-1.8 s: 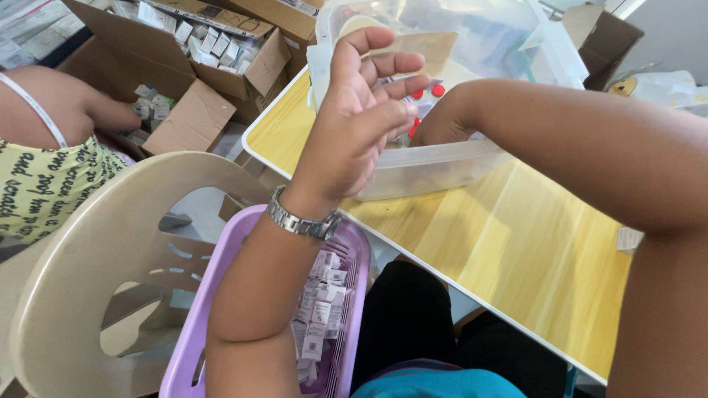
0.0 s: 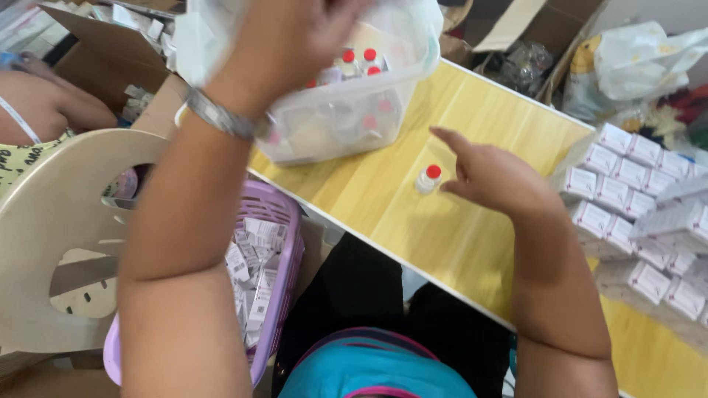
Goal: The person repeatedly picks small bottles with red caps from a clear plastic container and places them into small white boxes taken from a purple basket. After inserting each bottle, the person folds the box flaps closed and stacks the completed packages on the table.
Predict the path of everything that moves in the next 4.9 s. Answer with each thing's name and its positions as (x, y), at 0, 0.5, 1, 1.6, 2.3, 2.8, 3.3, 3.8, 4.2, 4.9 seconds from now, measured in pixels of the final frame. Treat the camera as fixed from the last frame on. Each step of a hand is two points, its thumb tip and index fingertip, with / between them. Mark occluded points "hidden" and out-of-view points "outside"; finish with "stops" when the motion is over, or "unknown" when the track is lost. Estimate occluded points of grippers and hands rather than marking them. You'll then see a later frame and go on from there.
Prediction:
folded paper leaflet: hidden (416, 168) (431, 168) stops
small white medicine box: hidden hidden hidden (271, 264) (540, 209) (564, 198) (566, 202) (568, 195) stops
left hand: (368, 43)/(367, 31) (410, 180)/(407, 163) (241, 262)/(232, 253) (262, 290)/(257, 257) (534, 234)/(555, 198) (564, 204)/(590, 187) (572, 193)/(584, 188) (565, 181)/(579, 191) (562, 176)/(580, 195) (566, 185)/(582, 195)
right hand: (449, 191)/(437, 134) (455, 202)/(467, 148) (319, 294)/(323, 290) (272, 310)/(252, 318) (609, 200)/(586, 187) (583, 221)/(620, 187) (533, 257)/(593, 190) (580, 224)/(588, 208) (599, 225)/(594, 208) (587, 217)/(594, 213)

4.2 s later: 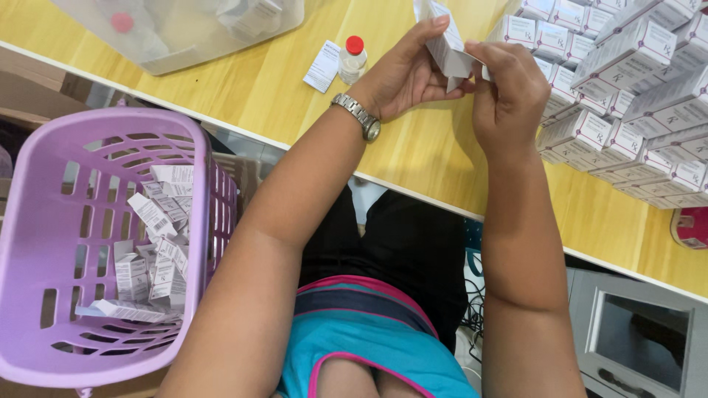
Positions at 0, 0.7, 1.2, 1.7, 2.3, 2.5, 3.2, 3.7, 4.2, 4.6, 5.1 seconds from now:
small white medicine box: (446, 42) (450, 44) (454, 44) (452, 36) (456, 33) (454, 31) (476, 26) (470, 19) (460, 16) (460, 17) (479, 35)
left hand: (437, 17)/(468, 49) (445, 31)/(471, 51) (447, 35)/(464, 29) (431, 11)/(469, 28) (436, 4)/(465, 37) (436, 6)/(465, 35) (450, 27)/(461, 11) (442, 20)/outside (441, 21)/outside (443, 25)/outside (448, 46)/outside
right hand: (484, 72)/(471, 46) (473, 68)/(474, 54) (460, 71)/(473, 55) (469, 80)/(481, 41) (461, 65)/(500, 41) (450, 74)/(498, 38) (478, 55)/(508, 61) (476, 70)/(490, 48) (469, 61)/(489, 39) (466, 62)/(483, 52) (440, 82)/(501, 52)

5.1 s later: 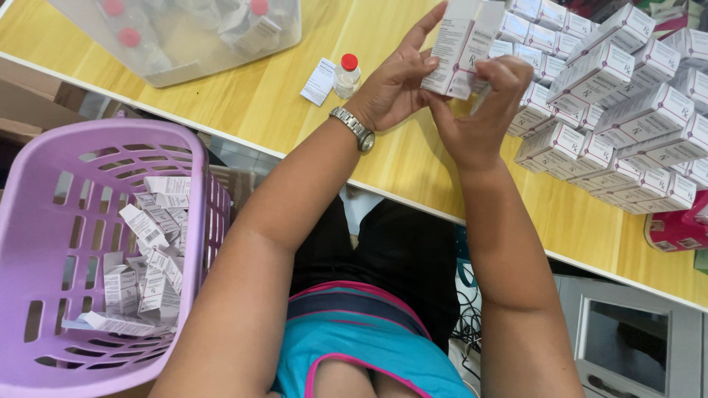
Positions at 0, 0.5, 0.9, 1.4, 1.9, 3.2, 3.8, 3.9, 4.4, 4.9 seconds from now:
small clear bottle with red cap: (347, 76) (347, 76) (347, 76) (347, 76) (347, 76) (389, 137) (410, 116) (409, 120) (421, 115) (404, 89)
folded paper leaflet: (319, 82) (319, 82) (319, 82) (319, 82) hidden (364, 106) (393, 111) (394, 114) (402, 119) (389, 101)
small white medicine box: (460, 50) (464, 56) (438, 70) (440, 68) (429, 76) stops
left hand: (432, 60)/(441, 5) (451, 88)/(447, 27) (432, 88)/(446, 40) (417, 81)/(422, 54) (368, 86)/(343, 17) (369, 113)/(361, 77) (386, 112)/(396, 94) (389, 115)/(399, 99) (421, 146)/(410, 93) (394, 119)/(389, 69)
right hand: (426, 93)/(480, 65) (432, 84)/(487, 35) (418, 98)/(457, 38) (416, 97)/(460, 58) (410, 107)/(443, 55) (391, 134)/(398, 115) (415, 109)/(421, 96) (412, 110)/(424, 101) (413, 99)/(434, 99) (407, 111)/(421, 61)

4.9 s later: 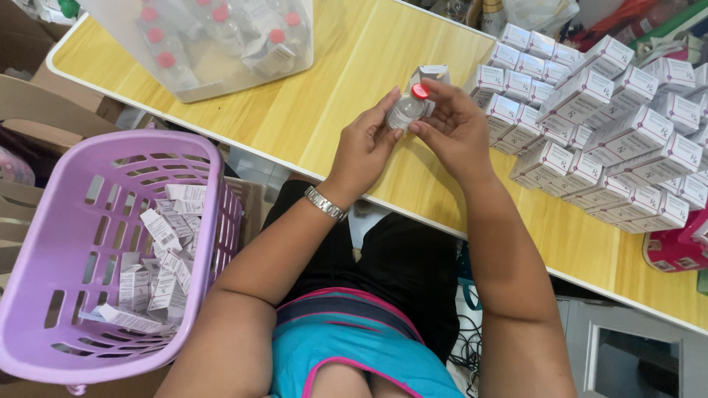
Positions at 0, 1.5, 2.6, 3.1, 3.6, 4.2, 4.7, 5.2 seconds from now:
small clear bottle with red cap: (409, 107) (422, 100) (499, 78) (469, 85) (455, 87) (443, 87) (445, 93) (436, 95)
folded paper leaflet: (396, 116) (405, 110) (477, 80) (448, 92) (435, 97) hidden hidden hidden
small white medicine box: (429, 80) (429, 80) (429, 80) (424, 84) (425, 87) (426, 86) (415, 87) (412, 88)
left hand: (400, 133)/(396, 90) (407, 131)/(395, 118) (416, 134)/(404, 104) (431, 113)/(423, 82) (434, 118)/(414, 92) (432, 114)/(413, 105) (429, 121)/(419, 101) (429, 122)/(413, 96)
right hand: (413, 126)/(425, 84) (416, 121)/(435, 80) (488, 88)/(494, 59) (469, 94)/(466, 66) (443, 96)/(456, 71) (425, 100)/(445, 68) (427, 104)/(447, 70) (418, 104)/(439, 77)

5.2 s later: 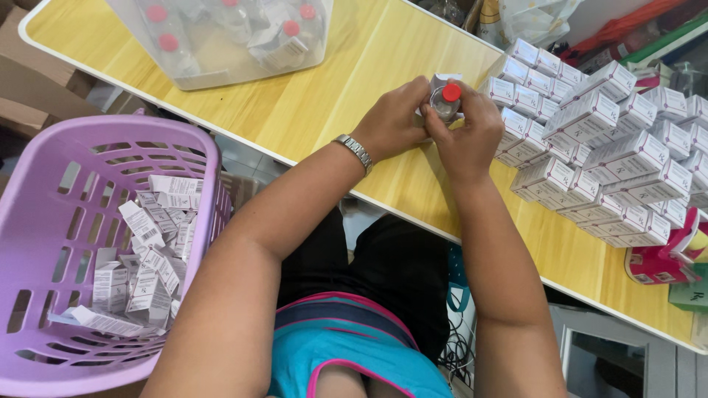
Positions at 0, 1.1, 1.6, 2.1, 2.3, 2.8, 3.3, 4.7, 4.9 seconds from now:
small clear bottle with red cap: (446, 101) (423, 61) (423, 66) (412, 74) (414, 74) (416, 71) hidden hidden hidden
small white medicine box: (436, 95) (404, 60) (414, 65) (416, 69) (414, 71) (424, 68) (427, 72) (535, 57) (541, 50)
left hand: (436, 127)/(423, 100) (415, 81)/(407, 48) (420, 86)/(406, 58) (422, 86)/(402, 69) (419, 86)/(401, 53) (421, 84)/(405, 58) (418, 92)/(409, 50) (415, 114)/(411, 58) (414, 112)/(411, 62)
right hand: (427, 108)/(451, 83) (403, 72)/(428, 54) (402, 78)/(428, 65) (399, 89)/(419, 68) (397, 89)/(421, 68) (402, 84)/(428, 59) (431, 73)/(450, 43) (528, 55)/(545, 41) (539, 48)/(559, 33)

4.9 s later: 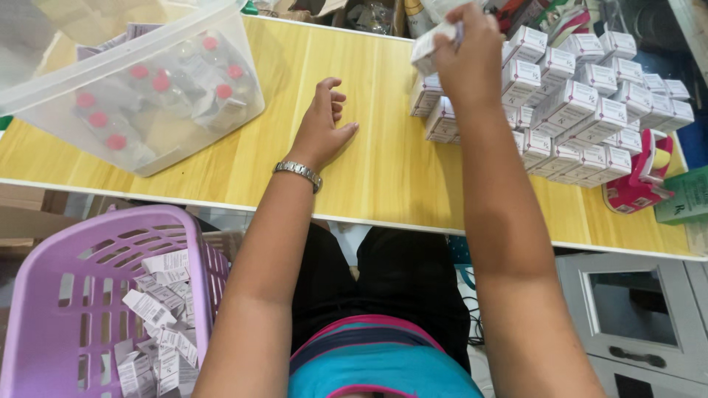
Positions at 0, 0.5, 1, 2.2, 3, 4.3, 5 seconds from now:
folded paper leaflet: hidden hidden hidden hidden outside (185, 67) (244, 16)
left hand: (357, 126)/(339, 83) (360, 122)/(352, 92) unknown
right hand: (444, 39)/(455, 21) (428, 45)/(441, 13) (189, 38)/(170, 15) outside outside (183, 61)/(193, 49) (242, 13)/(245, 2)

